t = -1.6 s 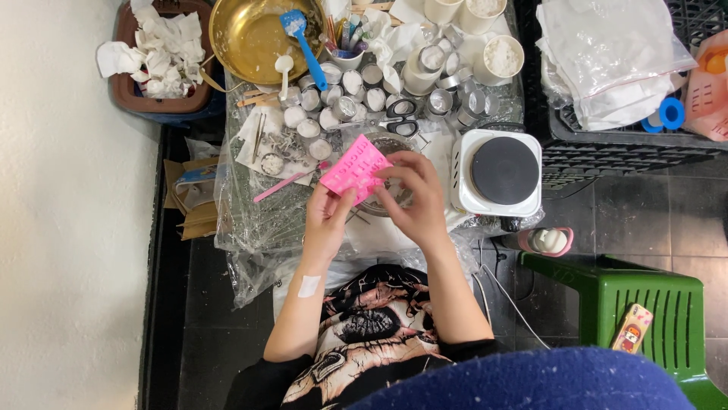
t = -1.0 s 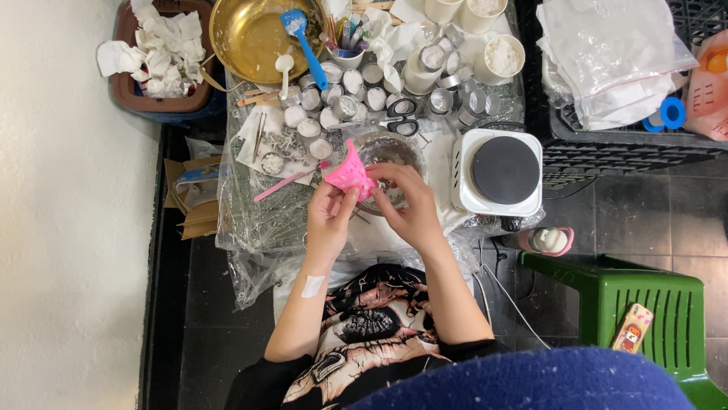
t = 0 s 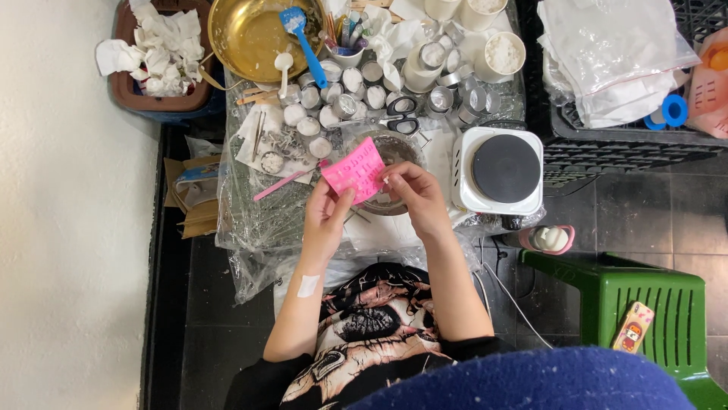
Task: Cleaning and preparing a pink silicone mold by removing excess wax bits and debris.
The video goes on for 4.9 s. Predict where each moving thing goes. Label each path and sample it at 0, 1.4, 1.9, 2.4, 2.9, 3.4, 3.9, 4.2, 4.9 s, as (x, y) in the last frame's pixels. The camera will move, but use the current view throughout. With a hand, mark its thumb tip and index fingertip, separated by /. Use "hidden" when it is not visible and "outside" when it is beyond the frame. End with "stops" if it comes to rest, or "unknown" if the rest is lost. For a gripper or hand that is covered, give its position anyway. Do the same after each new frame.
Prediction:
pink silicone alphabet mold: (355, 172) (352, 173) (355, 175) (356, 175) (358, 178) (359, 176) (356, 184) (385, 170) (383, 168)
left hand: (351, 190)/(347, 169) (365, 190)/(361, 179) (366, 190)/(361, 181) (370, 191)/(367, 179) (370, 191)/(370, 183) (370, 191)/(368, 178) (369, 203)/(365, 193) (313, 182)/(307, 177) (355, 197)/(356, 186)
right hand: (391, 177)/(384, 180) (377, 187)/(374, 183) (398, 176)/(393, 169) (383, 187)/(378, 183) (381, 188)/(375, 185) (382, 190)/(378, 187) (385, 181)/(381, 164) (406, 172)/(406, 157) (410, 169)/(401, 155)

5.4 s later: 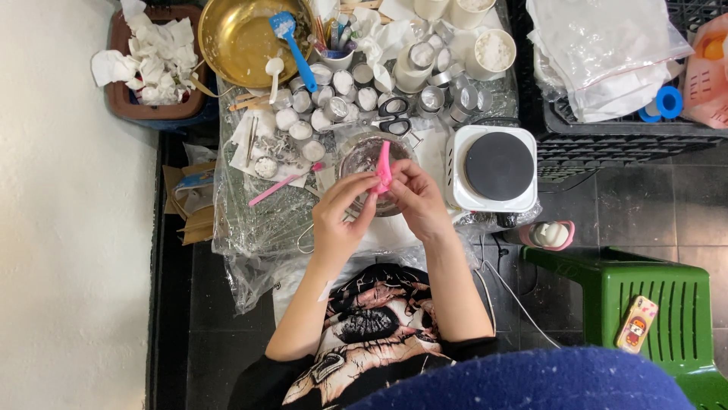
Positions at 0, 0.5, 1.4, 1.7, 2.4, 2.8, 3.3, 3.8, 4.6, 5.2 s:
pink silicone alphabet mold: (383, 170) (383, 174) (377, 177) (376, 175) (385, 177) (385, 176) (379, 188) (381, 186) (381, 172) (376, 166)
left hand: (375, 193)/(373, 175) (374, 194)/(374, 181) (358, 186)/(362, 180) (379, 189)/(374, 175) (371, 189)/(370, 176) (384, 191)/(377, 169) (381, 188)/(376, 176) (373, 184)/(372, 176) (373, 188)/(344, 152) (371, 188)/(352, 165)
right hand: (393, 181)/(391, 171) (389, 189)/(393, 175) (397, 184)/(400, 175) (396, 184)/(402, 171) (405, 182)/(414, 175) (406, 176)/(412, 167) (396, 185)/(409, 177) (392, 186)/(408, 178) (405, 177)/(417, 161) (382, 186)/(387, 174)

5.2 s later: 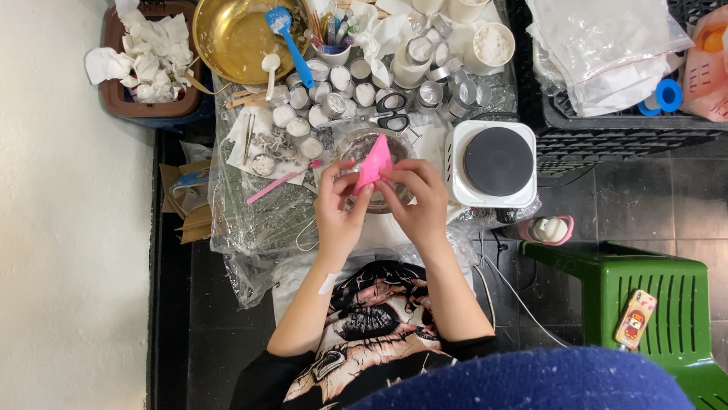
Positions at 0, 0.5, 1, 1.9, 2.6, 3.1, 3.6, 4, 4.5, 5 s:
pink silicone alphabet mold: (374, 164) (370, 168) (366, 162) (366, 168) (357, 164) (355, 163) (348, 166) (351, 171) stops
left hand: (370, 187)/(350, 163) (368, 186)/(349, 163) (356, 182)/(344, 161) (366, 188)/(353, 166) (357, 186)/(342, 163) (352, 183)/(338, 160) (364, 187)/(356, 169) (368, 191)/(362, 174) (362, 188)/(361, 174) (359, 185)/(356, 171)
right hand: (381, 185)/(386, 172) (378, 182)/(383, 174) (394, 177)/(394, 167) (384, 185)/(381, 178) (384, 178)/(381, 171) stops

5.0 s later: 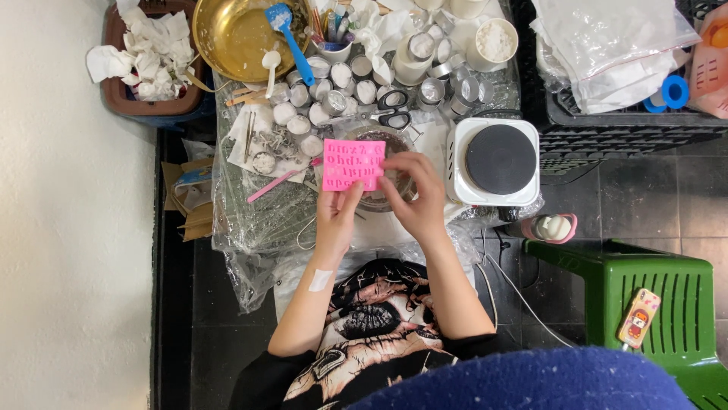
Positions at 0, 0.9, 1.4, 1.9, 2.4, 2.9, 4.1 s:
left hand: (358, 183)/(355, 169) (355, 184)/(358, 176) (360, 186)/(360, 177) (365, 189)/(368, 176) (362, 186)/(366, 176) (352, 182)/(346, 163) (359, 187)/(361, 175)
right hand: (384, 177)/(388, 164) (389, 175)/(388, 168) (385, 179)/(387, 162) (380, 178)/(383, 166) (380, 177)/(385, 169) (404, 164)/(408, 162) (369, 184)/(373, 169)

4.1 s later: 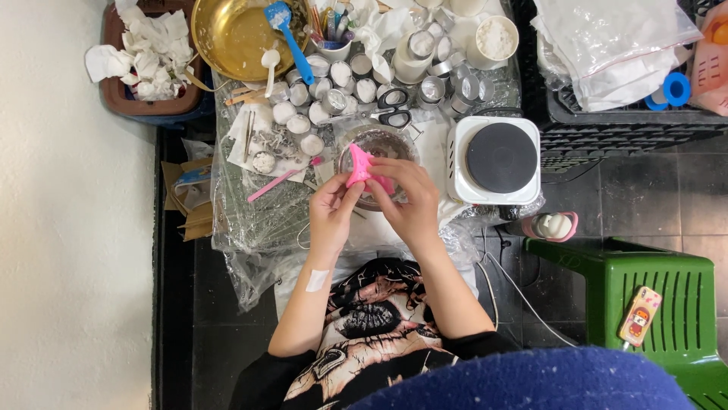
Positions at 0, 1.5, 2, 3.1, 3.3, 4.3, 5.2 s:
pink silicone alphabet mold: (364, 170) (364, 166) (356, 166) (344, 178) (350, 179) (355, 180) (353, 187)
left hand: (360, 185)/(361, 174) (346, 180)/(346, 171) (357, 187)/(345, 164) (353, 188)/(342, 162) (358, 188)/(349, 165) (361, 188)/(359, 172) (362, 191)/(359, 171)
right hand: (370, 182)/(373, 167) (390, 176)/(400, 156) (396, 175)/(402, 160) (402, 167)/(402, 156) (383, 178)/(384, 168) (384, 176)/(388, 170) (384, 181)/(385, 171)

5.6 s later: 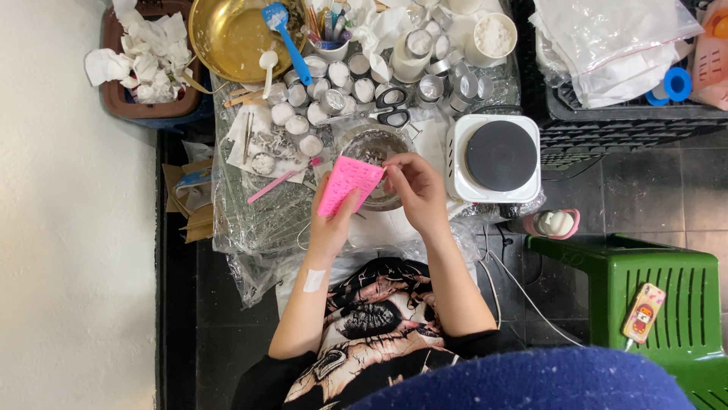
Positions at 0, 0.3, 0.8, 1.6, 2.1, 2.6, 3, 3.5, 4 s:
pink silicone alphabet mold: (349, 186) (347, 181) (352, 187) (350, 185) (365, 179) (363, 167) (368, 164) (357, 165) (272, 192)
left hand: (356, 192)/(352, 177) (354, 188)/(348, 176) (360, 194)/(352, 193) (350, 191)/(348, 173) (338, 186)/(349, 173) (331, 184)/(349, 163) (357, 197)/(355, 165) (356, 188)/(348, 161) (270, 193)/(263, 179)
right hand: (390, 170)/(387, 166) (389, 170)/(389, 160) (384, 174)/(383, 169) (388, 174)/(385, 167) (401, 160)/(393, 156) (378, 175)/(376, 163) (384, 170)/(400, 139) (395, 166)/(394, 148) (394, 162)/(391, 150)

